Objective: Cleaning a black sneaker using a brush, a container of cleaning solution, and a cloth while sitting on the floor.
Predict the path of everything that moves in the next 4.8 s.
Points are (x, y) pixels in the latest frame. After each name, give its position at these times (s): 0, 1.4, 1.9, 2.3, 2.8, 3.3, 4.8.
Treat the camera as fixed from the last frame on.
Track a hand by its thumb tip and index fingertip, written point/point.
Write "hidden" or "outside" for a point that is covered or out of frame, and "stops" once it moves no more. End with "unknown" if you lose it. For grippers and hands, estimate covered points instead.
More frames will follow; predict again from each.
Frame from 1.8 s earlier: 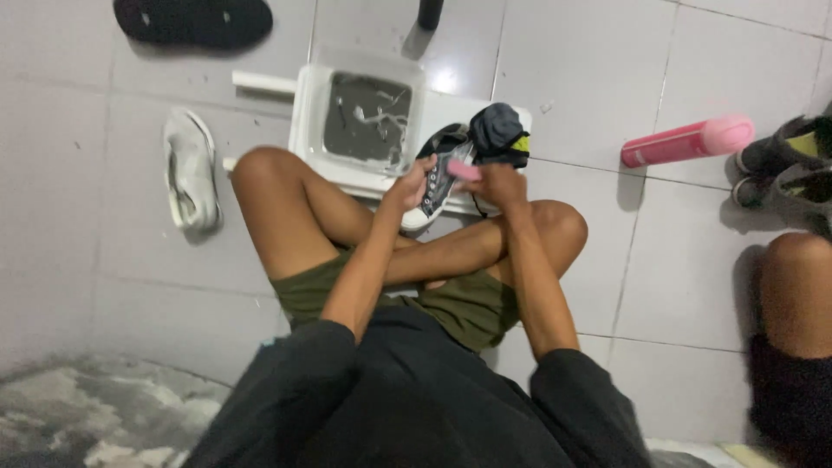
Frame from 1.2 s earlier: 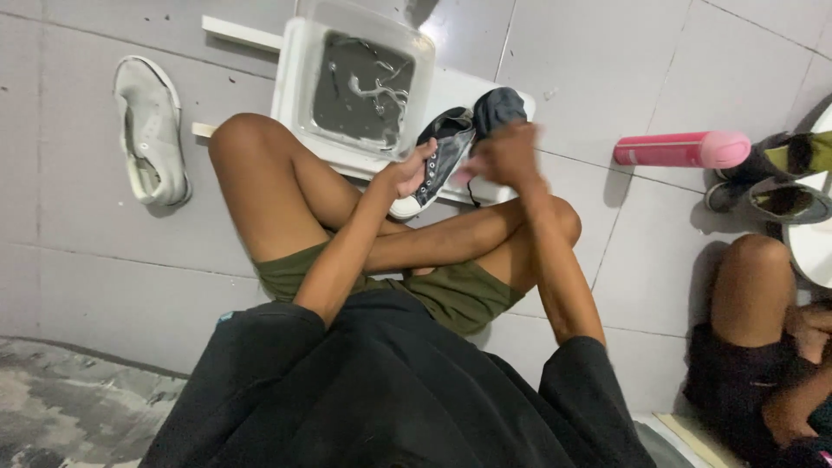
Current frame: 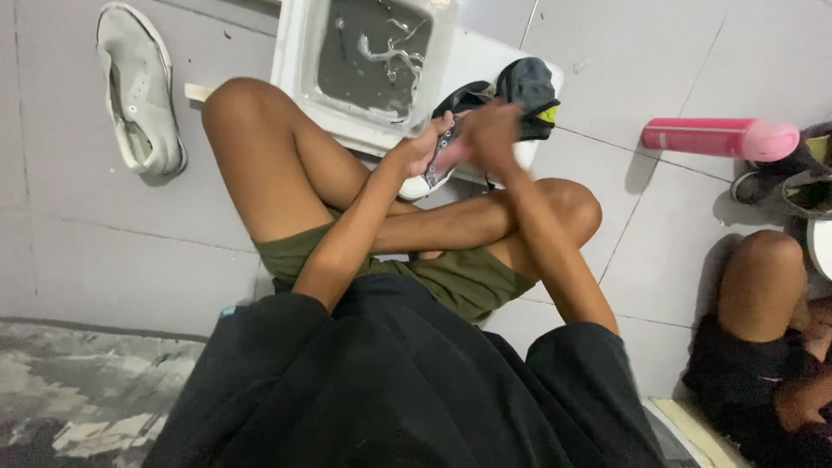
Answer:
pink scrub brush: (451, 156) (458, 154) (481, 148) (489, 131) (455, 169) (483, 144) (494, 114)
right hand: (461, 141)/(470, 137) (443, 155)/(470, 127) (479, 121)/(492, 126) (474, 125)/(505, 117) (441, 144)/(465, 147) (479, 127)/(514, 112) (474, 104)/(514, 103)

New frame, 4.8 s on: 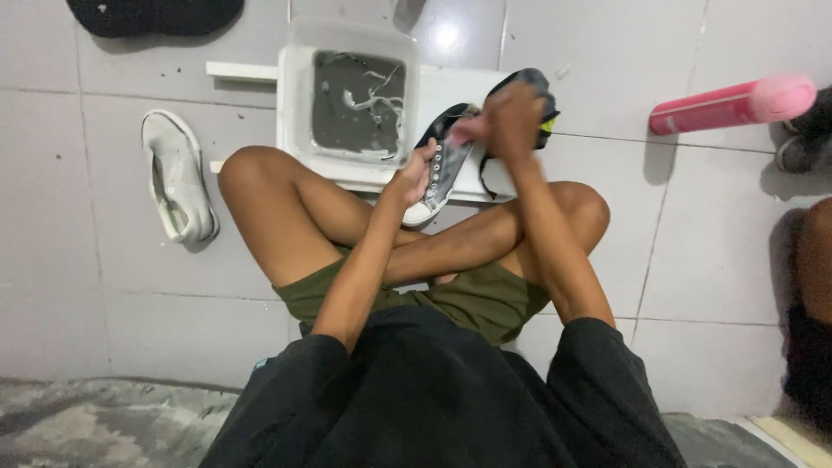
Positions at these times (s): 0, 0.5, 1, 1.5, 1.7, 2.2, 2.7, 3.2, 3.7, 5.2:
black sneaker with white toe cap: (442, 164) (437, 165) (442, 161) (439, 164) (438, 164) (434, 175) (437, 160) (440, 155) (441, 152) (429, 150)
pink scrub brush: (465, 131) (440, 174) (463, 133) (460, 154) (470, 123) (376, 111) stops
dark grey and lime cloth: (530, 97) (530, 97) (530, 97) (530, 97) (530, 97) (530, 97) (490, 109) (464, 187) (448, 205) (442, 119)
left hand: (435, 138)/(450, 150) (433, 140)/(448, 156) (433, 133)/(453, 146) (431, 134)/(447, 145) (440, 125)/(453, 134) (446, 140)/(447, 136) (434, 135)/(448, 141) (431, 130)/(447, 136) (428, 123)/(448, 129) (419, 115)/(441, 119)
right hand: (454, 128)/(492, 118) (444, 140)/(458, 132) (477, 113)/(499, 105) (478, 133)/(489, 125) (488, 110)/(515, 104) (425, 102)/(429, 96) (494, 89)/(513, 102) (455, 165)/(476, 168) (450, 181)/(460, 187) (443, 117)/(450, 107)

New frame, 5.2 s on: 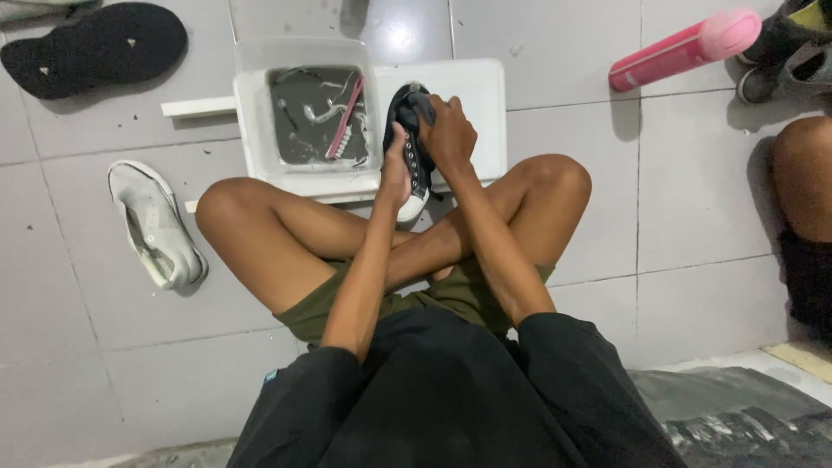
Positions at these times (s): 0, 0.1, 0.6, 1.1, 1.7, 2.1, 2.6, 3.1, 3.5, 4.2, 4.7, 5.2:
black sneaker with white toe cap: (411, 149) (412, 150) (414, 148) (415, 145) (412, 145) (412, 132) (410, 149) (426, 153) (426, 153) (429, 162) (415, 152) (410, 163)
dark grey and lime cloth: (419, 117) (422, 130) (419, 98) (424, 118) (423, 123) (435, 164) (496, 136) (499, 123) (440, 115) (441, 116) (488, 102) (455, 137)
left hand: (395, 117)/(418, 117) (385, 124)/(412, 123) (385, 122)/(406, 124) (392, 115)/(405, 115) (386, 127)/(410, 132) (382, 126)/(404, 124) (440, 141)/(428, 121) (462, 181)/(459, 152) (448, 155)/(441, 109) (437, 120)/(429, 122) (414, 164)/(412, 138) (416, 153)/(408, 159)
right hand: (420, 115)/(425, 104) (416, 134)/(426, 122) (423, 91)/(435, 78) (432, 125)/(444, 102) (429, 130)/(440, 109) (433, 178)/(423, 161) (500, 110)/(492, 94) (510, 103)/(502, 75) (435, 146)/(444, 92) (450, 142)/(450, 99) (496, 101)/(504, 112) (298, 7)/outside

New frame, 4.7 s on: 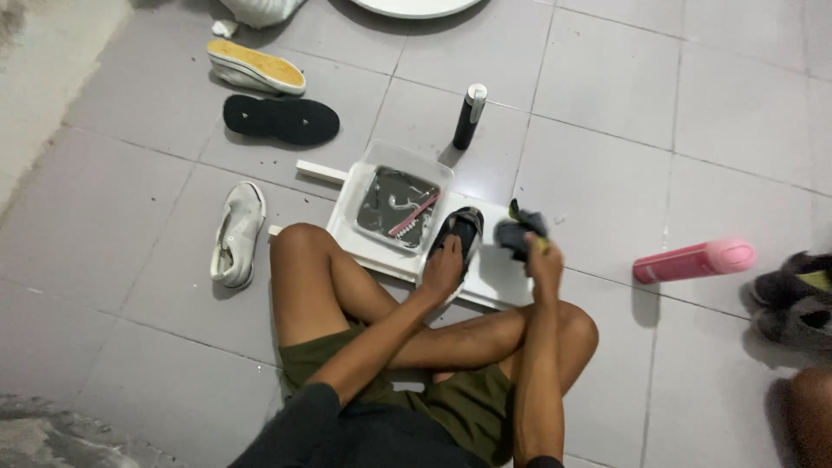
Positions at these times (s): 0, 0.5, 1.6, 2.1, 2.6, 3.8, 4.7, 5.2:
black sneaker with white toe cap: (455, 247) (450, 251) (450, 252) (450, 255) (456, 255) (451, 258) (449, 263) (456, 272)
dark grey and lime cloth: (520, 231) (489, 248) (493, 234) (492, 233) (492, 249) stops
left hand: (450, 260)/(456, 239) (455, 250)/(447, 252) (454, 259)/(460, 246) (453, 257)/(461, 246) (465, 258)/(460, 254) (445, 252)/(447, 249) (455, 274)/(449, 259) (458, 258)/(449, 257)
right hand: (527, 235)/(531, 248) (423, 126)/(441, 84) (491, 236)/(493, 225) (486, 240)/(485, 231) (420, 154)/(431, 108) (469, 219)/(479, 213) (454, 257)/(476, 218) (467, 264)/(470, 220)

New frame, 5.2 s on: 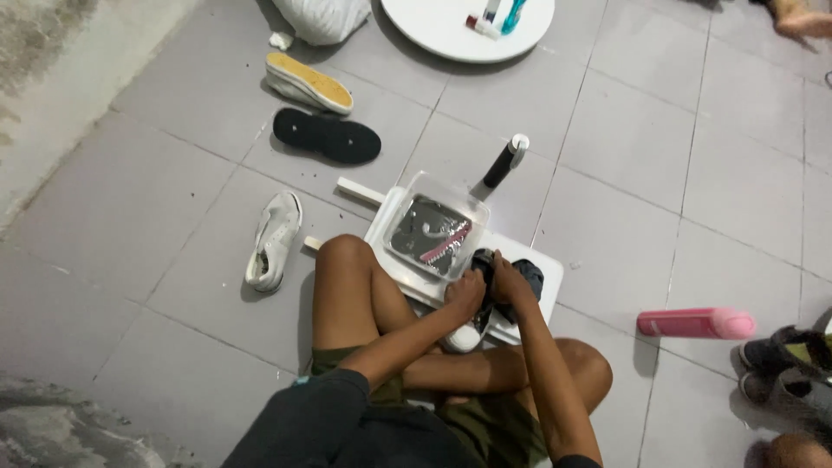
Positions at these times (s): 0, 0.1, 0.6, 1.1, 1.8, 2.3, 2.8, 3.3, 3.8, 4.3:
pink scrub brush: (446, 242) (446, 242) (446, 242) (431, 249) (433, 254) (451, 249) (448, 243) (452, 244) (450, 242) (454, 237)
small white and red spray bottle: (482, 26) (482, 26) (482, 26) (482, 26) (482, 26) (482, 26) (482, 26) (482, 26) (482, 26) (396, 124)
left hand: (480, 283)/(472, 281) (477, 278)/(472, 283) (459, 300)/(458, 281) (463, 301)/(452, 282) (457, 302)/(452, 288) (457, 299)/(451, 282) (460, 299)/(453, 285) (441, 300)/(441, 305) (353, 162)/(352, 158) (404, 130)/(394, 138)
right hand: (490, 291)/(497, 249) (498, 280)/(500, 254) (506, 302)/(508, 268) (442, 246)/(435, 240) (445, 248)/(447, 241) (454, 245)/(465, 242) (451, 243)/(461, 243) (457, 245)/(466, 242) (455, 243)/(451, 237) (465, 241)/(454, 231)

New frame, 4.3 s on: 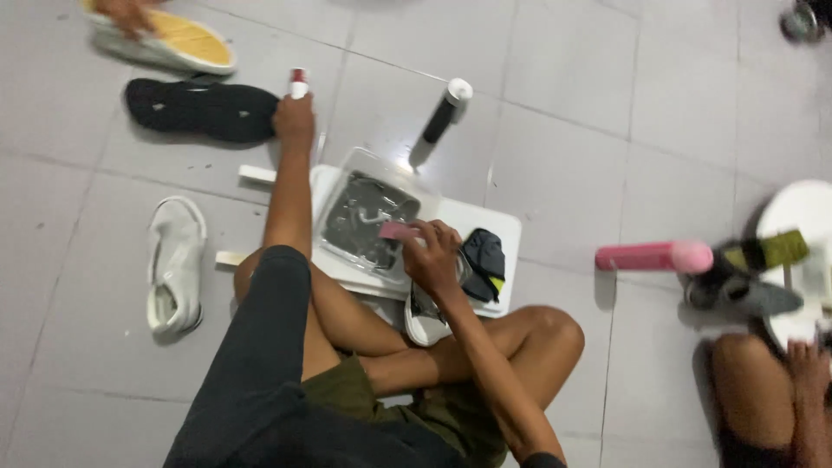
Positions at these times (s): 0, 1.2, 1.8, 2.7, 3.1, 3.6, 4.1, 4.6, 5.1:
black sneaker with white toe cap: (426, 306) (455, 290) (447, 285) (446, 293) (445, 291) (442, 293) (448, 291) (447, 289) (453, 296)
pink scrub brush: (400, 231) (419, 239) stops
small white and red spray bottle: (299, 87) (500, 283) (509, 289) (473, 300) (470, 297) (466, 301) (469, 295) stops
left hand: (311, 92)/(301, 103) (439, 305)/(464, 277) (437, 300)/(448, 293) (449, 353)/(442, 353) (454, 348)/(448, 340) (427, 312)/(411, 301) (435, 308)/(429, 274) (422, 312)/(433, 276) (433, 309)/(449, 281)
right hand: (415, 239)/(400, 232) (497, 275)/(493, 277) (511, 273)/(492, 261) (447, 290)/(476, 308) (445, 291)/(462, 300) (442, 292)/(458, 309) (445, 284)/(459, 299) (445, 278)/(475, 294) (447, 283)/(472, 290)

